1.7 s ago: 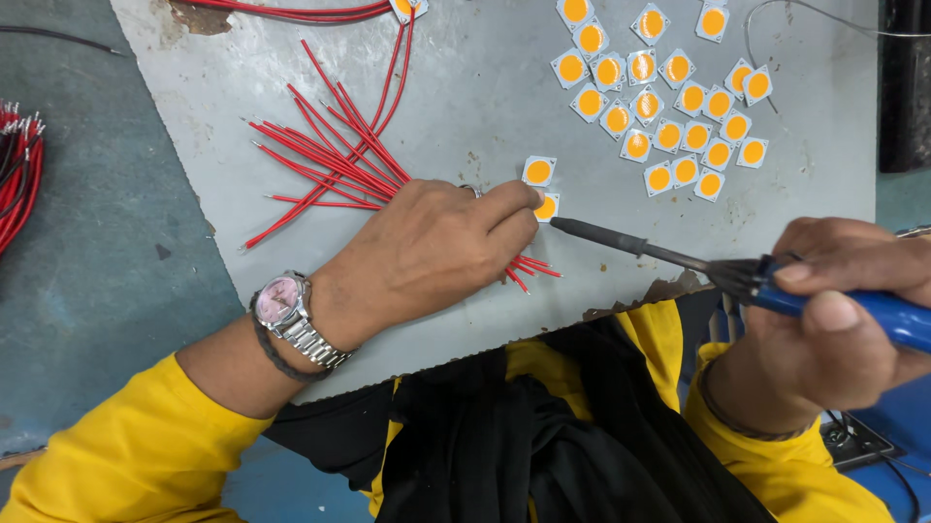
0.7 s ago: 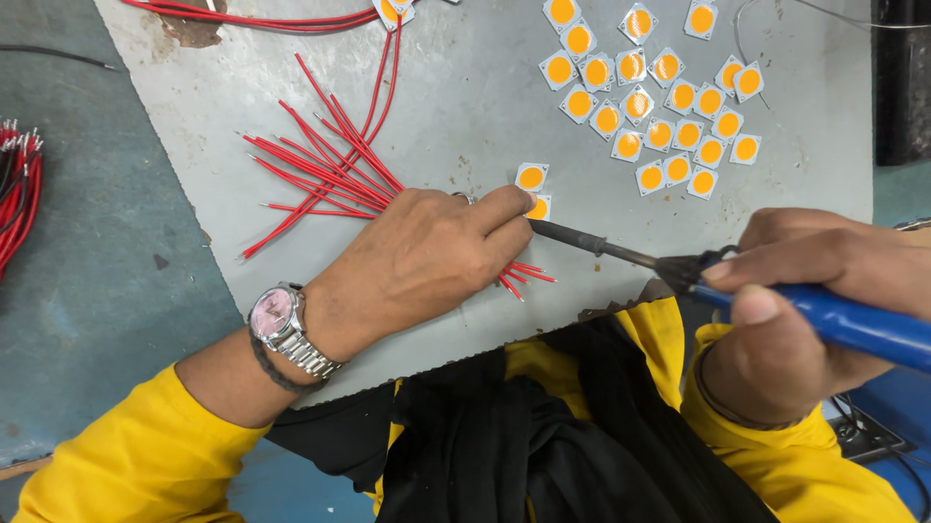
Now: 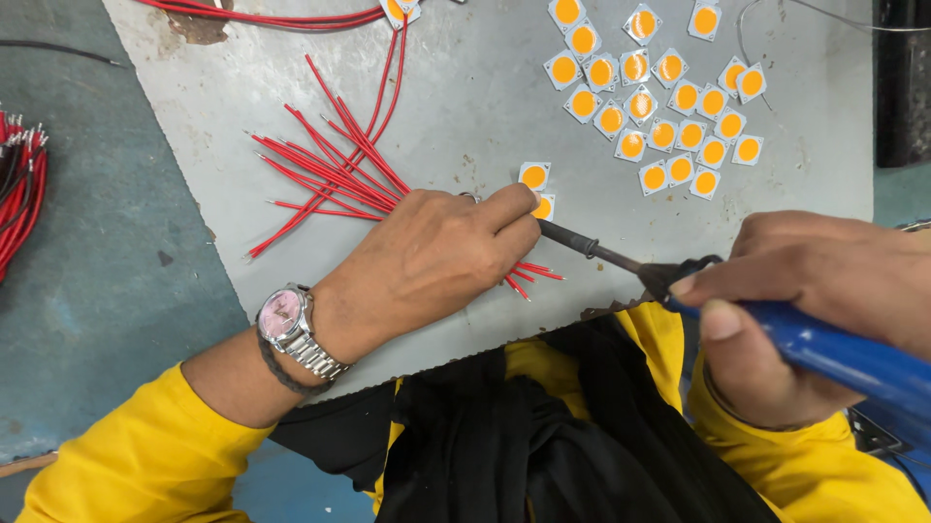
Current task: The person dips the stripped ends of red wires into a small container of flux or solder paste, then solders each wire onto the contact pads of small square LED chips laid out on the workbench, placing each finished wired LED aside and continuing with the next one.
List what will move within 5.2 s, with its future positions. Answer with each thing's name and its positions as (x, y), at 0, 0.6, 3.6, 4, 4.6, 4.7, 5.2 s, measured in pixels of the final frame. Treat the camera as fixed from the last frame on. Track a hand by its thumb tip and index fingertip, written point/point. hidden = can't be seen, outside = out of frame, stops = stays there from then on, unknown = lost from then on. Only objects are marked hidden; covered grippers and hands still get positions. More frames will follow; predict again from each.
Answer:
blue soldering iron: (720, 298) (805, 272) (884, 203) (785, 177) (635, 136) (628, 117) (619, 105)
small bunch of red wires: (368, 189) (367, 191) (214, 236) (215, 231) (277, 200) (256, 196) (291, 183)
square yellow LED chip: (541, 208) (542, 209) hidden hidden (404, 9) stops
square yellow LED chip: (534, 176) (534, 176) hidden hidden (472, 106) (447, 55) (450, 25)
left hand: (496, 240)/(492, 236) (492, 246)/(493, 240) (380, 123)/(377, 142) (392, 148)/(386, 150) (441, 165)/(438, 152) (418, 123)/(409, 117) (446, 186)/(450, 156)
right hand: (704, 268)/(704, 264) (852, 279)/(848, 272) (817, 148)/(819, 156) unknown

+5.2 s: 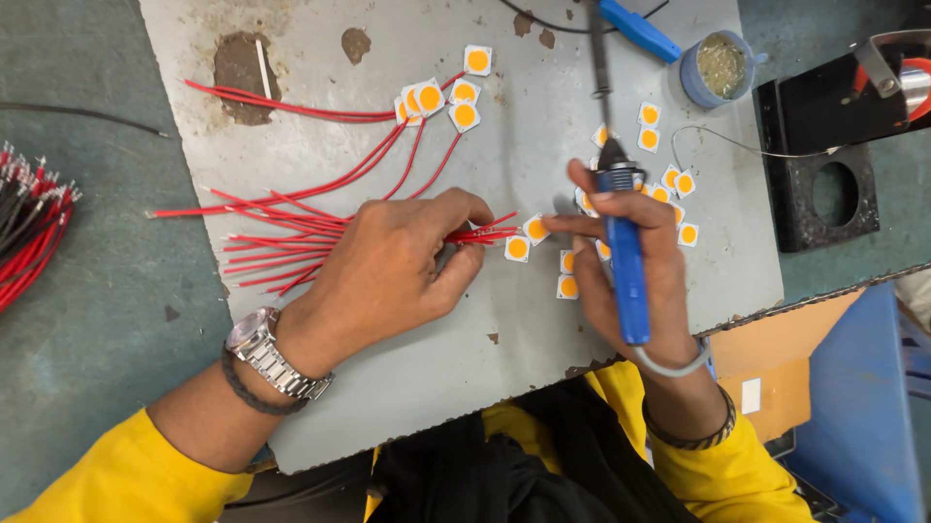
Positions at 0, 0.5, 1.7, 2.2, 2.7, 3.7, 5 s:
blue soldering iron: (618, 189) (577, 218) (713, 290) (722, 275) (762, 321) (717, 357) (722, 366)
small bunch of red wires: (327, 240) (322, 247) (345, 248) (348, 250) (382, 269) stops
square yellow LED chip: (516, 248) (523, 262) (534, 283) (534, 283) (542, 286) stops
square yellow LED chip: (537, 228) (557, 245) stops
left hand: (473, 249)/(477, 223) (479, 271)/(474, 255) (480, 303)/(477, 285) (483, 306)/(486, 284) (489, 315)/(496, 303) (498, 314)/(497, 307) (502, 314)/(501, 306)
right hand: (584, 246)/(603, 203) (551, 273)/(582, 235) (738, 279)/(710, 268) (767, 283)/(740, 256) (837, 349)/(823, 307) (744, 348)/(729, 328) (747, 359)/(731, 340)

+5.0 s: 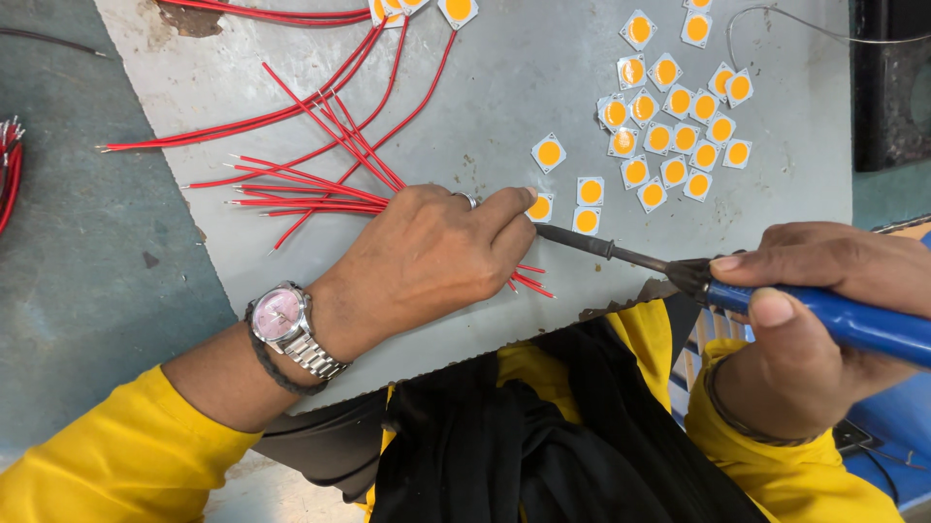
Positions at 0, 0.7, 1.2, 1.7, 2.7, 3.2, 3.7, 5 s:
blue soldering iron: (727, 291) (740, 177) (650, 131) (613, 146) (716, 180) (735, 266) (720, 285) (741, 281)
small bunch of red wires: (364, 198) (312, 184) (311, 182) (330, 180) (368, 173) (367, 177) (370, 178) (371, 185)
square yellow LED chip: (540, 208) (506, 156) (511, 147) (511, 108) stops
square yellow LED chip: (548, 153) (548, 153) (548, 153) (542, 197) (546, 191) (540, 196) (543, 196) (542, 204)
left hand: (491, 239)/(489, 231) (471, 206)/(474, 171) (471, 158)/(473, 132) (484, 205)/(496, 176) (494, 229)/(496, 210) (492, 232)/(496, 214) (490, 232)/(491, 222) (491, 238)/(493, 227)
right hand: (755, 281)/(744, 261) (763, 227)/(775, 170) (587, 201)/(623, 152) (548, 219)/(591, 172) (718, 235)/(748, 159) (810, 270)/(794, 255) (719, 271)/(723, 262) (775, 271)/(768, 258)

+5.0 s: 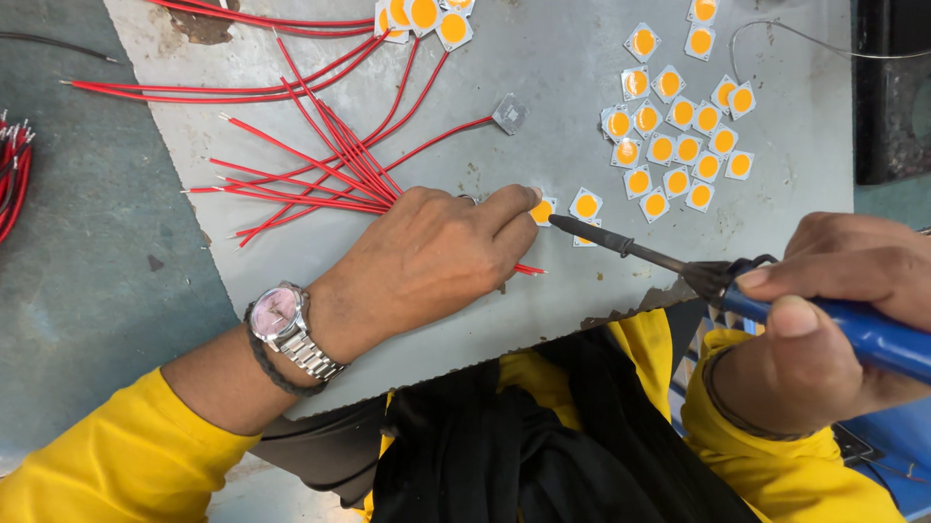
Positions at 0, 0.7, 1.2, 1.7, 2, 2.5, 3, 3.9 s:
blue soldering iron: (742, 293) (731, 293) (735, 294) (726, 293) (735, 294) (724, 291) (749, 294) (780, 266)
small bunch of red wires: (371, 190) (371, 191) (372, 192) (372, 194) (374, 193) (373, 194) (374, 195) (287, 199)
square yellow LED chip: (543, 212) (543, 211) (545, 211) (544, 211) (544, 210) (543, 211) (543, 211) (528, 149)
left hand: (490, 245)/(493, 234) (490, 242)/(491, 234) (491, 243)/(495, 232) (496, 239)/(497, 231) (496, 239)/(497, 231) (496, 240)/(499, 230) (496, 239)/(495, 234) (472, 212)/(500, 105)
right hand: (776, 284)/(769, 270) (765, 288)/(759, 273) (764, 288)/(760, 268) (748, 279)/(747, 266) (775, 292)/(768, 273) (749, 279)/(745, 263) (799, 283)/(787, 268) (850, 285)/(827, 277)

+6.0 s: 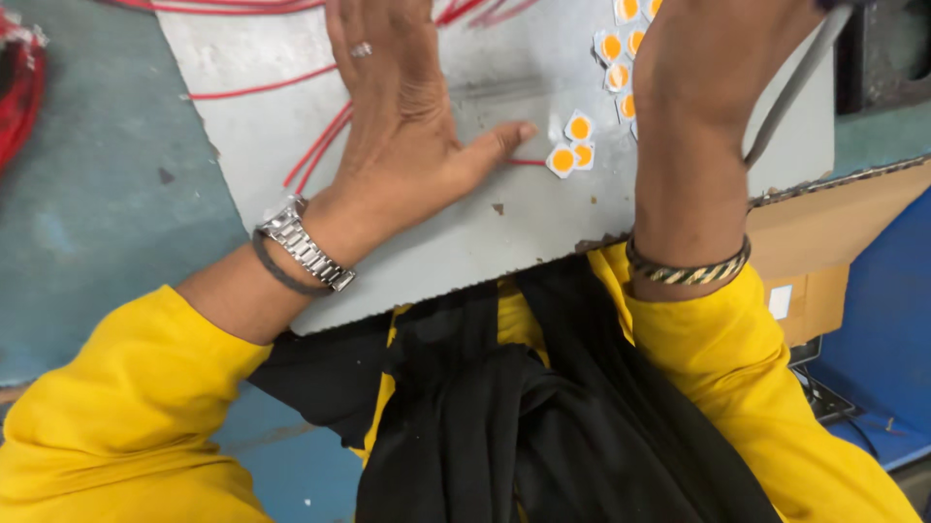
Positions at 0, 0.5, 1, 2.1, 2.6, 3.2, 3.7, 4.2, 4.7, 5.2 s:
blue soldering iron: hidden hidden hidden (894, 99) outside (875, 96) (810, 80) (686, 96) (808, 117) (830, 186)
small bunch of red wires: hidden (743, 35) (885, 135) (741, 190) (512, 119) (473, 124) (474, 141) (437, 129) (427, 119) (432, 121)
square yellow LED chip: (561, 160) (587, 166) hidden outside stops
left hand: (491, 134)/outside (524, 163)/(518, 144) (765, 133)/(729, 87) (776, 188)/(781, 173) (592, 86)/(582, 70) (548, 133)/(551, 107) (549, 149)/(541, 138) (542, 177)/(533, 153) (521, 180)/(518, 172) (538, 181)/(525, 184)

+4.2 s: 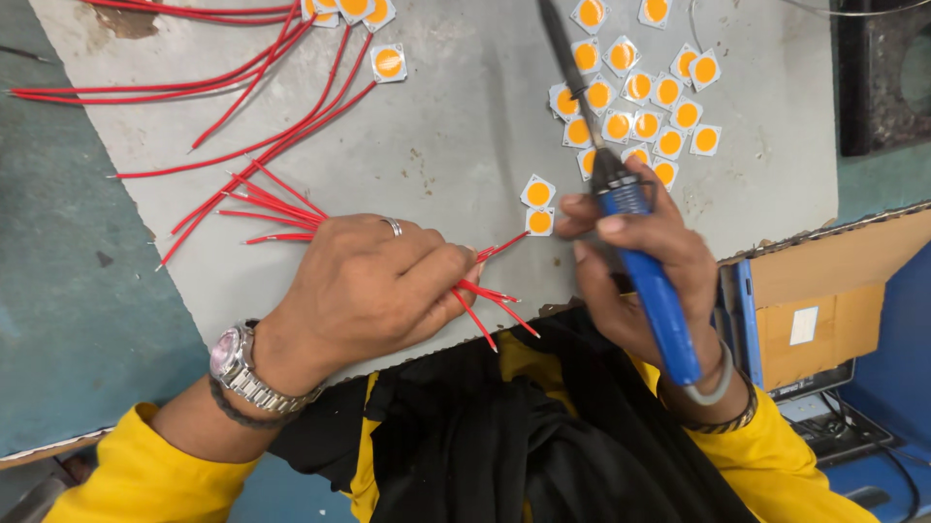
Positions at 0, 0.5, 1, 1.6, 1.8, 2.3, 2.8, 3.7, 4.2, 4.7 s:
blue soldering iron: (623, 200) (766, 223) (809, 277) (742, 280) (732, 279) (716, 318) (732, 308) (790, 212) (688, 231) (585, 219)
small bunch of red wires: (349, 244) (343, 228) (344, 234) (346, 236) (347, 237) (347, 235) (348, 236) (324, 228) (321, 230) (321, 238)
square yellow LED chip: (540, 221) (540, 221) (540, 221) (540, 221) (540, 221) (540, 221) (540, 221) (540, 220) (551, 238) (554, 244)
left hand: (471, 283)/(456, 263) (453, 281)/(445, 277) (467, 288)/(449, 295) (471, 299)/(446, 297) (472, 302)/(446, 299) (465, 298)/(442, 296) (464, 301)/(444, 296) (445, 285)/(437, 283) (447, 284)/(452, 268) (451, 295)/(484, 276)
right hand: (585, 244)/(610, 225) (750, 280)/(810, 213) (911, 305)/(872, 284) (796, 272)/(801, 258) (780, 274)/(791, 259) (726, 315)/(740, 296) (758, 315)/(764, 292) (822, 294)/(846, 211) (681, 298)/(704, 231) (545, 259)/(573, 239)

